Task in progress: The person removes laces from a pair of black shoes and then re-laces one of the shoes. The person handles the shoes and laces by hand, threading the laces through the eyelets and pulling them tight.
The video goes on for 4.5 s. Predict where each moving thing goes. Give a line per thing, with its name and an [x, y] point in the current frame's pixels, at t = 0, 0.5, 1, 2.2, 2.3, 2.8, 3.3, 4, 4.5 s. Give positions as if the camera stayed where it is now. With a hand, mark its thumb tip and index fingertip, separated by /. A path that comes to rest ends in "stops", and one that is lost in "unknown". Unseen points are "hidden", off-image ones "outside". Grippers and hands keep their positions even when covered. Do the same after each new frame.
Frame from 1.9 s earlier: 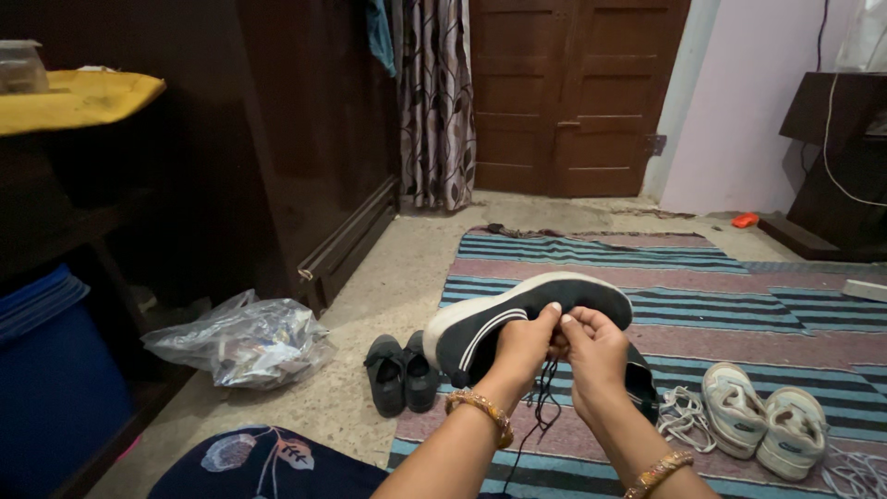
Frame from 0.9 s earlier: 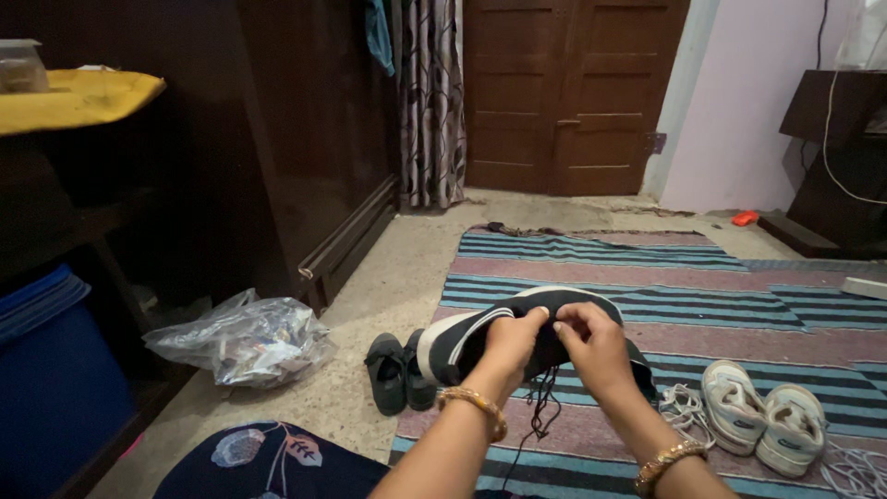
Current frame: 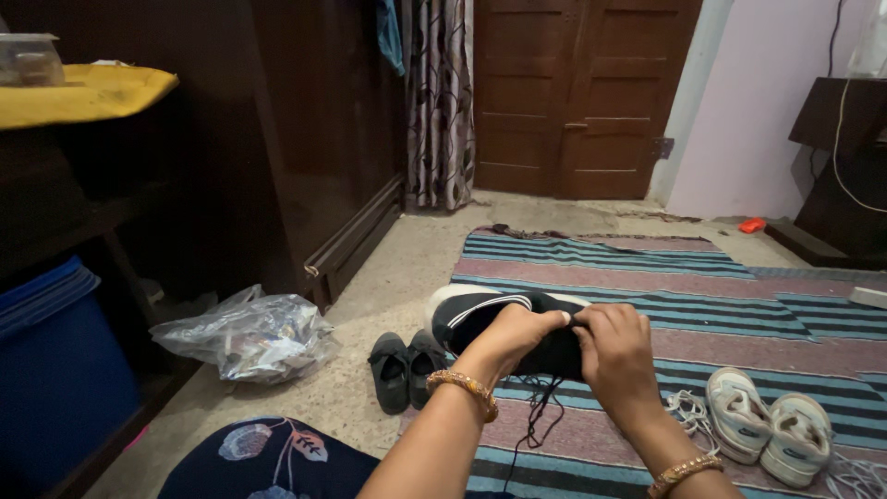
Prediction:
black sneaker with white sole: [516, 330] [517, 333] [512, 336] [501, 338] [502, 337] [523, 330] [465, 354] [526, 343] [554, 339]
black shoelace: [542, 398] [547, 405] [541, 404] [530, 400] [533, 400] [550, 378] [545, 342] [551, 368] [577, 389]
left hand: [565, 316]/[558, 334] [566, 320]/[556, 338] [559, 327]/[546, 346] [550, 336]/[533, 352] [552, 332]/[537, 348] [549, 316]/[544, 332] [496, 329]/[494, 346] [519, 302]/[544, 316] [543, 289]/[576, 308]
right hand: [576, 330]/[578, 319] [575, 335]/[579, 325] [570, 339]/[569, 326] [555, 342]/[553, 337] [555, 339]/[559, 332] [653, 274]/[647, 268] [828, 195]/[819, 198] [676, 263]/[680, 245] [619, 296]/[612, 295]

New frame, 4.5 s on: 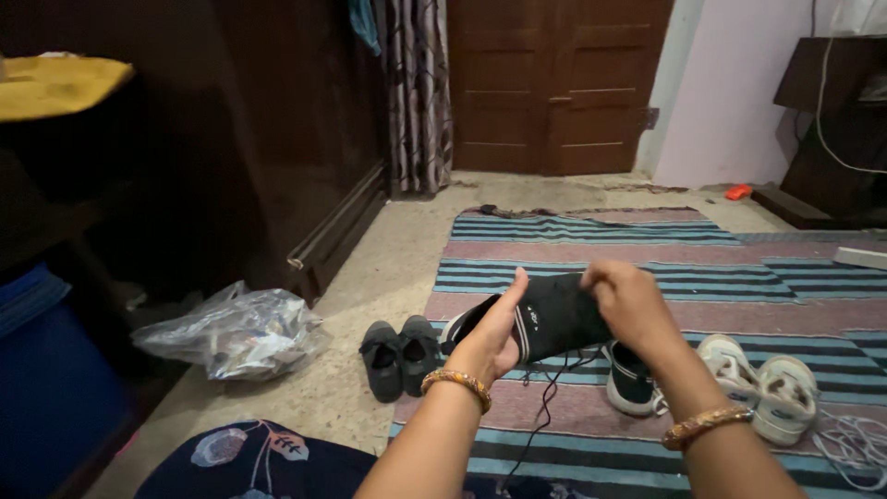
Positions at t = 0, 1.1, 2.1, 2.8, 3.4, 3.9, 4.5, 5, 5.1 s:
black sneaker with white sole: [534, 320] [586, 344] [582, 311] [579, 316] [565, 319] [550, 322] [522, 325] [521, 319] [524, 318]
black shoelace: [557, 369] [598, 380] [598, 354] [602, 365] [590, 369] [571, 376] [553, 377] [548, 366] [551, 362]
left hand: [520, 271]/[554, 288] [546, 272]/[603, 321] [547, 257]/[593, 285] [585, 304]/[583, 304] [581, 328]/[568, 320] [548, 319]/[548, 315] [518, 318]/[524, 312] stops
right hand: [595, 274]/[588, 273] [660, 289]/[649, 281] [648, 317]/[643, 318] [634, 318]/[627, 311] [603, 321]/[597, 315] [586, 316]/[578, 312] [560, 327]/[550, 321] [565, 316]/[565, 304] [574, 312]/[575, 301]

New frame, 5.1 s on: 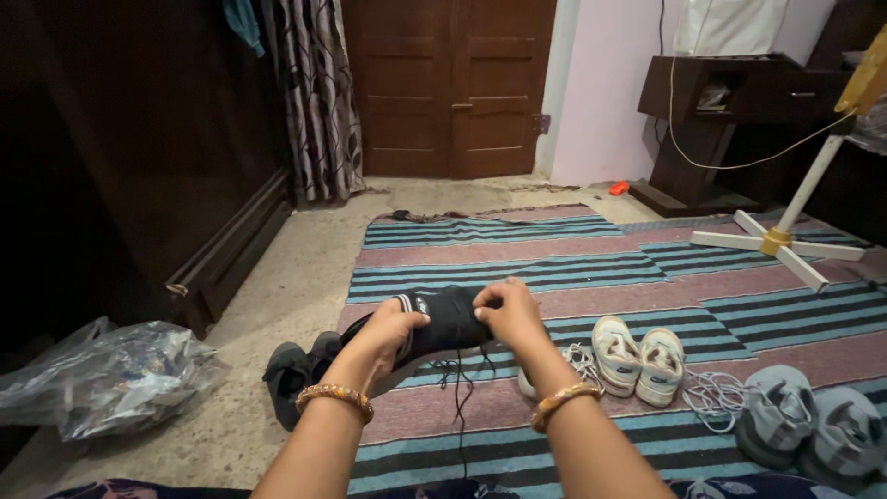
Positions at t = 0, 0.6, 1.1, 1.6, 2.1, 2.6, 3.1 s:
black shoelace: [462, 366] [477, 376] [461, 379] [454, 375] [457, 375] [457, 381] [463, 376]
left hand: [426, 322]/[432, 314] [446, 344]/[432, 327] [424, 333]/[425, 323] [424, 332]/[425, 320] [425, 332]/[427, 321] [429, 338]/[430, 325] [441, 326]/[443, 318]
right hand: [480, 313]/[481, 303] [508, 312]/[509, 304] [481, 290]/[482, 285] [452, 309]/[445, 308] [456, 307]/[449, 307] [456, 321]/[451, 315] [454, 313]/[451, 297]

